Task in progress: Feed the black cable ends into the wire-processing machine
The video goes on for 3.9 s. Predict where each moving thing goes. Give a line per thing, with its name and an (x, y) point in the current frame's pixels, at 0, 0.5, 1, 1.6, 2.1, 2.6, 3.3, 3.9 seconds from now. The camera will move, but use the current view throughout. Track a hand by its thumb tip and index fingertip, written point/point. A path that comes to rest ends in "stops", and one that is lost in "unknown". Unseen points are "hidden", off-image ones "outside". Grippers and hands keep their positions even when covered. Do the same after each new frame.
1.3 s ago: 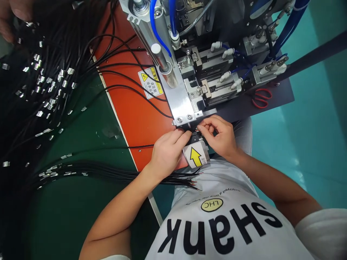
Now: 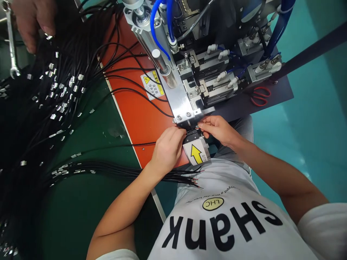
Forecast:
black cable with white label: (114, 146) (108, 148) (100, 147) (97, 139) (85, 129) (96, 95) stops
black cable with white label: hidden hidden hidden hidden hidden (98, 178) (99, 181) (98, 169)
left hand: (182, 137)/(187, 134) (175, 152)/(182, 136) (172, 150)/(177, 133) (171, 139)/(172, 123) (66, 144)/(72, 138) (130, 176)/(132, 172) (188, 161)/(193, 160) (193, 157)/(198, 154)
right hand: (196, 124)/(199, 128) (198, 123)/(200, 129) (215, 127)/(210, 129) (219, 131)/(214, 131) (231, 131)/(227, 129) (236, 132)/(231, 130) (218, 146)/(214, 146) (197, 150)/(199, 155)

